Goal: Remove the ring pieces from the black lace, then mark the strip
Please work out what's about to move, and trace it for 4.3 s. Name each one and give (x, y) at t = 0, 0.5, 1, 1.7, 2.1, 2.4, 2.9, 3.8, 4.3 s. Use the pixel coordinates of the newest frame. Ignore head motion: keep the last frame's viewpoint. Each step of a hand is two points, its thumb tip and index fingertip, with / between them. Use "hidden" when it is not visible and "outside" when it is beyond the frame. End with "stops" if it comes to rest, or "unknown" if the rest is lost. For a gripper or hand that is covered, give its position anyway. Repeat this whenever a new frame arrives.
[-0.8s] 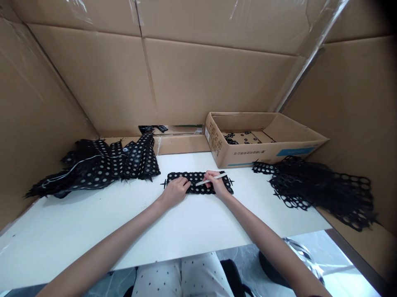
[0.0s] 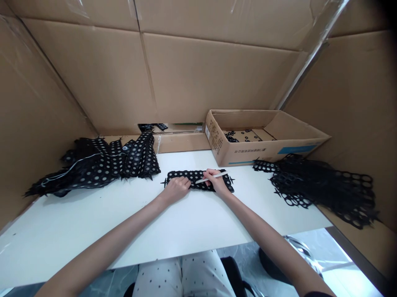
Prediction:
white pen-like tool: (212, 177) (211, 177) (216, 177) (214, 179) (219, 176) (222, 173) (221, 176) (225, 174) (227, 176)
left hand: (189, 187)/(187, 187) (189, 186)/(187, 187) (195, 187)/(193, 185) (195, 187)/(194, 188) (195, 187)/(194, 188) (198, 188)/(198, 187) (199, 186)/(199, 187) (201, 187)/(200, 187) (204, 186)/(205, 186)
right hand: (203, 172)/(205, 181) (202, 174)/(204, 180) (211, 170)/(211, 178) (207, 174)/(210, 181) (215, 169)/(215, 176) (217, 170)/(218, 175) (216, 170)/(216, 177) (221, 167)/(221, 174) (222, 170)/(222, 177)

